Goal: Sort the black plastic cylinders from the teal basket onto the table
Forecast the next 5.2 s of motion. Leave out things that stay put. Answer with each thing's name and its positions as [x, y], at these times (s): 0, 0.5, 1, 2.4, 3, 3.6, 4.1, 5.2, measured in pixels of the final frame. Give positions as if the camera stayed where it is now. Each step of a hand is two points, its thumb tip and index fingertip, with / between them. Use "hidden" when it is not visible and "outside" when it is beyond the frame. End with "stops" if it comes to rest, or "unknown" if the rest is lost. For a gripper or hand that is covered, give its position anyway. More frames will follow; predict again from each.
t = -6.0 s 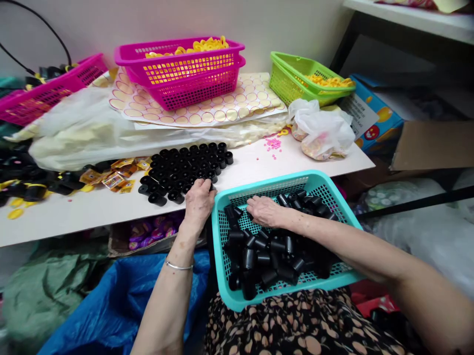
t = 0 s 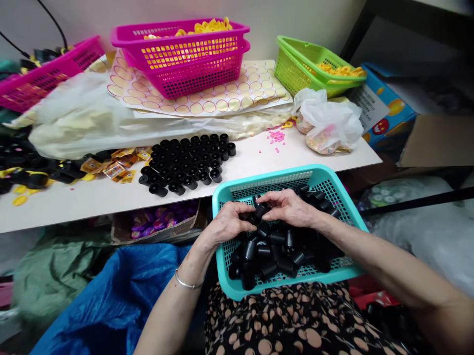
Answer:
black plastic cylinder: [261, 210] [256, 204] [257, 201] hidden hidden hidden hidden hidden
black plastic cylinder: hidden hidden hidden hidden [238, 222] [252, 225] [262, 223] [262, 216]
small black plastic cylinder: hidden hidden hidden [269, 206] [266, 213] [271, 220] [280, 220] [279, 222]
left hand: [256, 228]/[260, 219] [258, 215]/[254, 200] [260, 220]/[260, 207] [234, 239]/[239, 230] [243, 231]/[235, 203] [246, 231]/[242, 202] [264, 236]/[255, 211] [261, 219]/[258, 209]
right hand: [263, 218]/[257, 207] [254, 234]/[251, 193] [259, 200]/[259, 196] [270, 214]/[260, 205] [269, 225]/[260, 209] [265, 236]/[254, 216] [272, 235]/[262, 216] [277, 234]/[262, 210]

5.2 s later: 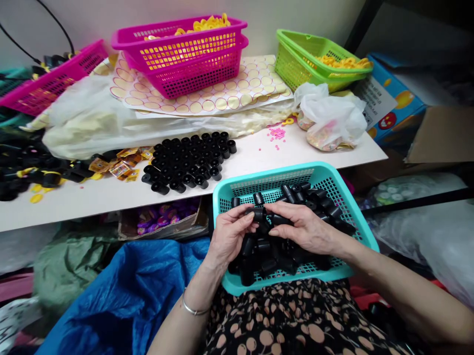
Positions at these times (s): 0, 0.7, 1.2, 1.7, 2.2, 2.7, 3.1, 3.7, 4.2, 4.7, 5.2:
black plastic cylinder: [258, 214] [259, 221] [247, 226] [221, 190] [220, 154] hidden hidden hidden hidden hidden hidden
black plastic cylinder: hidden hidden hidden hidden hidden hidden hidden [281, 204] [280, 200] [309, 185] [353, 202]
small black plastic cylinder: hidden hidden hidden hidden hidden hidden hidden [262, 209] [270, 210] [259, 208] [300, 204]
left hand: [256, 217]/[255, 206] [260, 227]/[259, 211] [251, 239]/[250, 221] [227, 196]/[222, 185] [229, 170]/[231, 168] [230, 163]/[229, 158] [256, 214]/[262, 215] [263, 218]/[267, 210] [277, 222]/[275, 208] [271, 207]/[267, 201] [308, 213]/[304, 211]
right hand: [272, 231]/[259, 208] [261, 238]/[256, 196] [250, 225]/[250, 221] [260, 205]/[262, 203] [280, 220]/[281, 217] [285, 213]/[284, 213] [285, 219]/[275, 216] [283, 213]/[277, 201] [282, 207]/[282, 194] [304, 191]/[307, 182] [343, 209]/[349, 196]

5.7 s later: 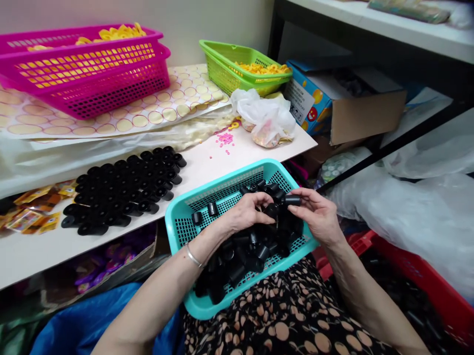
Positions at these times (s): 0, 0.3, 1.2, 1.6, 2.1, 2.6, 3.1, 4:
black plastic cylinder: [293, 200] [282, 206] [257, 214] [248, 212] [230, 205] [186, 174] [181, 173] [181, 173]
small black plastic cylinder: [270, 210] [241, 219] [241, 226] [237, 229] [225, 231] [195, 223] [201, 218] [208, 219]
left hand: [275, 223]/[276, 209] [255, 203]/[252, 202] [246, 201]/[244, 207] [244, 206]/[243, 203] [226, 200]/[236, 211] [203, 225]/[196, 208] [214, 224]/[208, 211] [220, 226]/[214, 213]
right hand: [290, 208]/[293, 194] [279, 217]/[281, 200] [260, 223]/[257, 208] [253, 221]/[250, 206] [231, 215]/[223, 199] [185, 178]/[185, 175] [241, 207]/[240, 209] [260, 216]/[250, 204]

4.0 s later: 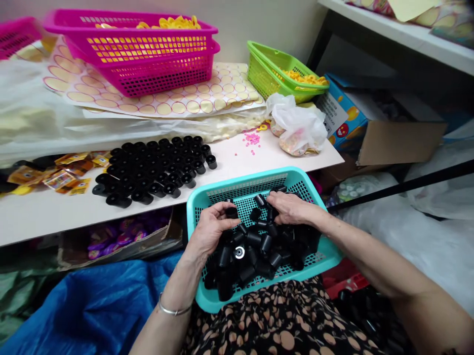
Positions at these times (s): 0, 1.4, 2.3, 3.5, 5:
black plastic cylinder: [271, 210] [254, 208] [243, 213] [211, 141] hidden
left hand: [242, 222]/[236, 208] [230, 205]/[223, 202] [239, 210]/[235, 197] [227, 173]/[221, 176] [222, 210]/[217, 199]
right hand: [278, 221]/[269, 207] [256, 216]/[257, 202] [236, 222]/[235, 207] [209, 145]/[208, 141] [237, 203]/[239, 190]

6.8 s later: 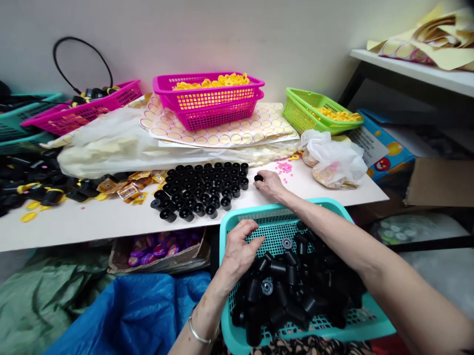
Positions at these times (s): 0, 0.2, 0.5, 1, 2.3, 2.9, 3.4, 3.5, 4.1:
black plastic cylinder: [258, 178] [251, 171] stops
black plastic cylinder: hidden hidden hidden [291, 237] [297, 240] [293, 241] [287, 240] [283, 240] [261, 173]
left hand: [263, 236]/[261, 231] [257, 233]/[257, 229] [254, 253]/[259, 256] [267, 254]/[270, 255] [282, 260]/[282, 244] [283, 260]/[285, 243] [287, 247]/[283, 237] [287, 247]/[288, 234] [265, 242]/[264, 240]
right hand: [256, 181]/[256, 181] [251, 177]/[250, 172] [277, 226]/[277, 227] [289, 233]/[291, 235] [303, 247]/[298, 239] [297, 246]/[293, 238] [285, 255]/[281, 242] [283, 254]/[276, 240] [263, 177]/[261, 173]

